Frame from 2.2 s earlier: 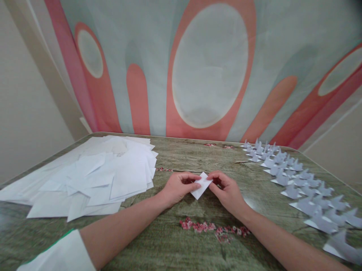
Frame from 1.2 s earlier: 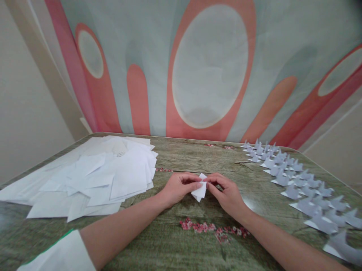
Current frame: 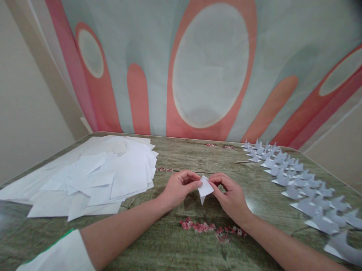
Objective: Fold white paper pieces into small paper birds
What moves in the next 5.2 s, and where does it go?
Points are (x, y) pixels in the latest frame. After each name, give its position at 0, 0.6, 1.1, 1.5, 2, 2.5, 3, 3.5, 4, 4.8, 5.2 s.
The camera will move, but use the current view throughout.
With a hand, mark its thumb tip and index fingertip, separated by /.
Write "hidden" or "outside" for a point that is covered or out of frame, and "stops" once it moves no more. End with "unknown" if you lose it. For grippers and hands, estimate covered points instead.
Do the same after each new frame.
right hand: (210, 184)/(209, 187) (209, 183)/(209, 185) (209, 184)/(209, 186) (211, 182)/(211, 184) (210, 184)/(207, 183) (211, 184)/(204, 181) (208, 184)/(203, 181) (209, 187)/(202, 183) (209, 189)/(199, 182) (209, 188)/(201, 183) (209, 187)/(203, 184)

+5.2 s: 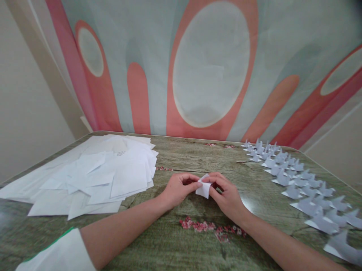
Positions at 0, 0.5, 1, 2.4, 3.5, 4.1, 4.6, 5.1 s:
right hand: (208, 187)/(202, 183) (209, 184)/(206, 181) (210, 182)/(208, 179) (209, 181)/(206, 183) (211, 180)/(210, 183) (209, 182)/(209, 184) (205, 187)/(205, 184) (207, 184)/(207, 188)

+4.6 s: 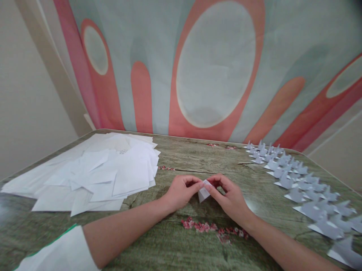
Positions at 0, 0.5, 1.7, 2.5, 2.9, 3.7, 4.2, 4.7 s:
small folded white paper: (204, 191) (204, 191) (204, 191) (209, 177) (210, 177) (207, 184) (206, 185) (206, 189)
left hand: (204, 185)/(205, 189) (205, 184)/(206, 185) (204, 182)/(204, 186) (200, 179)/(200, 173) (203, 182)/(206, 175) (204, 185)/(203, 182) (204, 185)/(204, 185) (204, 188)/(206, 187)
right hand: (208, 187)/(208, 185) (209, 185)/(210, 189) (209, 189)/(208, 192) (216, 177)/(212, 178) (214, 178)/(211, 179) (210, 187)/(207, 186) (210, 187)/(207, 187) (209, 188)/(207, 189)

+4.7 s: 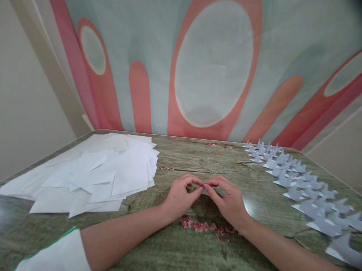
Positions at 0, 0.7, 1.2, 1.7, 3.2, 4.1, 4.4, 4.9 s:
left hand: (203, 188)/(205, 187) (205, 189)/(206, 186) (207, 191)/(205, 185) (208, 193)/(205, 189) (205, 187)/(204, 186) (204, 181)/(202, 184) stops
right hand: (208, 187)/(206, 189) (209, 185)/(206, 186) (210, 184)/(208, 185) (209, 186)/(206, 186) (207, 183)/(205, 184) (205, 184)/(206, 194) (203, 188)/(205, 197) (202, 190)/(206, 200)

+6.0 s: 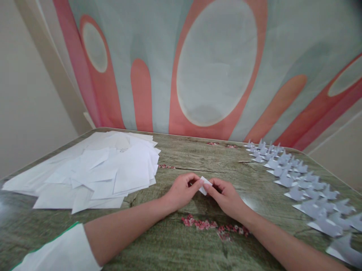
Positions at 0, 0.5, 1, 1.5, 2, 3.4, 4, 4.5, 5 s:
left hand: (204, 182)/(203, 188) (205, 185)/(203, 188) (202, 178)/(201, 183) (202, 179)/(205, 183) (202, 179)/(207, 183) (202, 187)/(204, 175) (205, 198)/(210, 189) (205, 203)/(210, 191) (206, 203)/(210, 190)
right hand: (206, 186)/(207, 194) (203, 190)/(208, 198) (203, 192)/(205, 202) (212, 188)/(205, 184) (212, 188)/(204, 185) (209, 182)/(210, 187) (212, 183)/(212, 185) (212, 183)/(212, 183) (212, 194)/(213, 184)

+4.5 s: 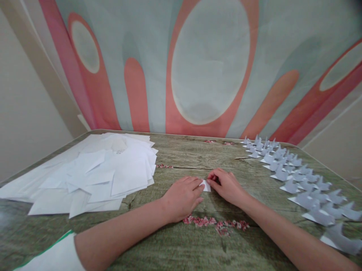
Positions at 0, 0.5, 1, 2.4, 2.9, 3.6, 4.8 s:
left hand: (203, 201)/(207, 188) (204, 201)/(208, 188) (204, 204)/(207, 188) (201, 198)/(203, 191) (203, 202)/(207, 192) (202, 206)/(204, 195) (202, 205)/(204, 193)
right hand: (209, 180)/(209, 181) (210, 191)/(211, 182) (211, 192)/(205, 189) (212, 189)/(210, 190) (211, 185)/(209, 187) (211, 187)/(208, 187) (210, 184)/(209, 187)

